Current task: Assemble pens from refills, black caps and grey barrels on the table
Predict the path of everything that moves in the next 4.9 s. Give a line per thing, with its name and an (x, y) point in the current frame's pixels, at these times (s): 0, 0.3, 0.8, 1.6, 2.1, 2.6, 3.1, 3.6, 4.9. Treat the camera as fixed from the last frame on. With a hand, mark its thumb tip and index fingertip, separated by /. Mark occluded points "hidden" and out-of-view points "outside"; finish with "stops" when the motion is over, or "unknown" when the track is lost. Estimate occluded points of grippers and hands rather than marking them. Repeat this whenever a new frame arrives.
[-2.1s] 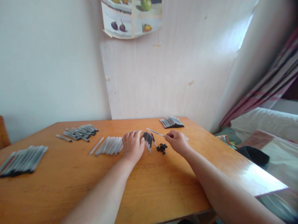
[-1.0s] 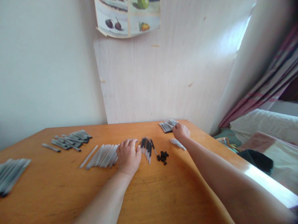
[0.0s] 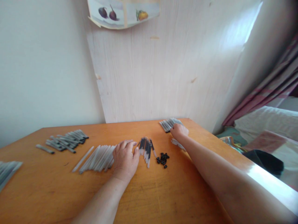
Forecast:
right hand: (173, 129)/(174, 130) (174, 128)/(174, 130) (174, 130)/(175, 131) (172, 130)/(174, 131) (172, 130)/(173, 131) (173, 129)/(175, 130) (174, 128)/(175, 130) (174, 128)/(175, 131) (169, 129)/(167, 128)

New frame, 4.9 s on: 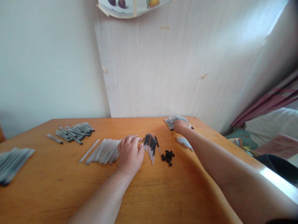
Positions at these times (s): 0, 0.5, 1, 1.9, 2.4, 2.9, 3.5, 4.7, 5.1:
translucent grey pen barrel: hidden hidden hidden hidden hidden hidden (121, 150) (146, 144) (165, 145)
right hand: (175, 127)/(172, 125) (176, 127)/(174, 126) (174, 125)/(172, 123) (175, 123)/(173, 123) (184, 128)/(179, 129) (177, 138)/(172, 135) (171, 142)/(168, 138) (160, 147)/(157, 149) (166, 141)/(165, 147)

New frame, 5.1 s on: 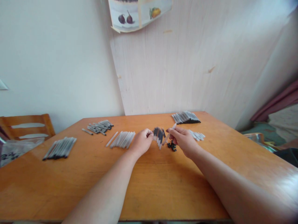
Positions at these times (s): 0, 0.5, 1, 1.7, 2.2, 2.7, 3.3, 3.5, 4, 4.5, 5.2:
translucent grey pen barrel: (169, 134) (174, 131) (176, 129) (188, 121) (187, 122) (184, 124) (174, 127) (168, 126) (158, 127) (156, 131) (155, 136)
thin black ink refill: hidden (150, 136) (149, 132) (162, 131) (165, 131) (164, 131) (161, 128) (158, 125) (150, 125) hidden hidden
left hand: (153, 135)/(153, 137) (144, 140)/(143, 142) (143, 138)/(142, 139) (153, 136)/(153, 138) (154, 137)/(153, 139) (151, 135)/(151, 137) (155, 131)/(153, 130) (154, 127)/(150, 124) (159, 131)/(161, 128) (156, 128)/(156, 129) (157, 131)/(157, 131)
right hand: (169, 130)/(169, 135) (174, 127)/(173, 132) (178, 125)/(176, 128) (191, 117)/(189, 120) (190, 118)/(188, 121) (186, 120)/(185, 123) (177, 126)/(177, 127) (175, 127)/(175, 126) (169, 129)/(169, 131) (169, 130)/(168, 136) (180, 149)/(176, 148)

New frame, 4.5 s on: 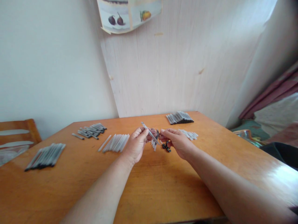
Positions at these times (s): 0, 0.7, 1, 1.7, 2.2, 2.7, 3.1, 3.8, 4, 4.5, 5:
translucent grey pen barrel: (150, 133) (149, 138) (149, 139) (155, 145) (158, 144) stops
small black end cap: hidden hidden (168, 147) (167, 135) (167, 135) (167, 136) (166, 137) stops
left hand: (149, 130)/(150, 131) (150, 133)/(151, 132) (152, 133)/(152, 134) (161, 141)/(162, 141) (163, 145)/(164, 143) (162, 145)/(164, 143) (162, 146)/(164, 144) stops
right hand: (162, 131)/(162, 137) (174, 149)/(171, 149) (173, 152)/(171, 152) (170, 136)/(170, 135) (169, 136)/(169, 135) (170, 137)/(168, 136) (170, 139)/(167, 137) (169, 139)/(167, 137) (169, 138)/(167, 136) (167, 138)/(168, 140) (164, 135)/(173, 146)

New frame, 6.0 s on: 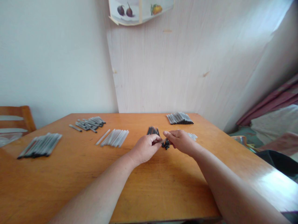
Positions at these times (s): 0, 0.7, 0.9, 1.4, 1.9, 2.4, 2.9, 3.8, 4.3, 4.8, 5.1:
translucent grey pen barrel: (158, 143) (157, 143) (157, 143) (159, 142) (160, 143) (159, 143) (158, 145) (157, 140) (155, 137) stops
small black end cap: (166, 137) (165, 136) (165, 137) (167, 134) (168, 133) (167, 134) (167, 133) (164, 127) (159, 123) stops
left hand: (163, 144)/(164, 144) (160, 143)/(162, 143) (161, 144)/(162, 141) (163, 143)/(161, 148) (162, 141)/(163, 148) (163, 145)/(158, 146) (164, 143)/(161, 147) (162, 140)/(158, 144) (158, 136)/(156, 140) stops
right hand: (165, 133)/(172, 144) (166, 135)/(170, 141) (165, 134)/(170, 141) (168, 132)/(171, 139) (168, 131)/(170, 137) (167, 131)/(170, 137) (168, 131)/(168, 135) (177, 124)/(178, 128) (188, 135)/(188, 135) (187, 138)/(188, 137) (189, 137)/(190, 137)

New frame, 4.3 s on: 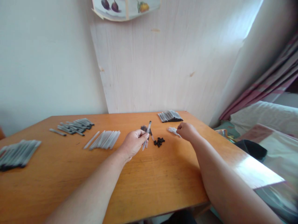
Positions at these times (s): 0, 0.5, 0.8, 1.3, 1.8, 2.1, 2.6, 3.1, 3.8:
translucent grey pen barrel: (147, 136) (146, 135) (146, 135) (135, 126) (137, 129) stops
small black end cap: (150, 122) (149, 122) (149, 121) (127, 116) (127, 119) (128, 120) stops
clear pen tip cap: hidden hidden (178, 132) (158, 134) (150, 140) (150, 140) (150, 139) stops
left hand: (150, 135)/(148, 139) (149, 135)/(148, 139) (149, 134)/(148, 139) (141, 125)/(138, 128) (141, 127)/(140, 129) (142, 128)/(140, 130) (143, 128)/(141, 130) stops
right hand: (179, 132)/(178, 132) (177, 135)/(179, 134) (179, 134)/(180, 134) (159, 136)/(161, 139) (151, 144)/(152, 145) (151, 143)/(152, 144) (151, 142)/(151, 143) (150, 139)/(151, 140) (151, 138)/(152, 140)

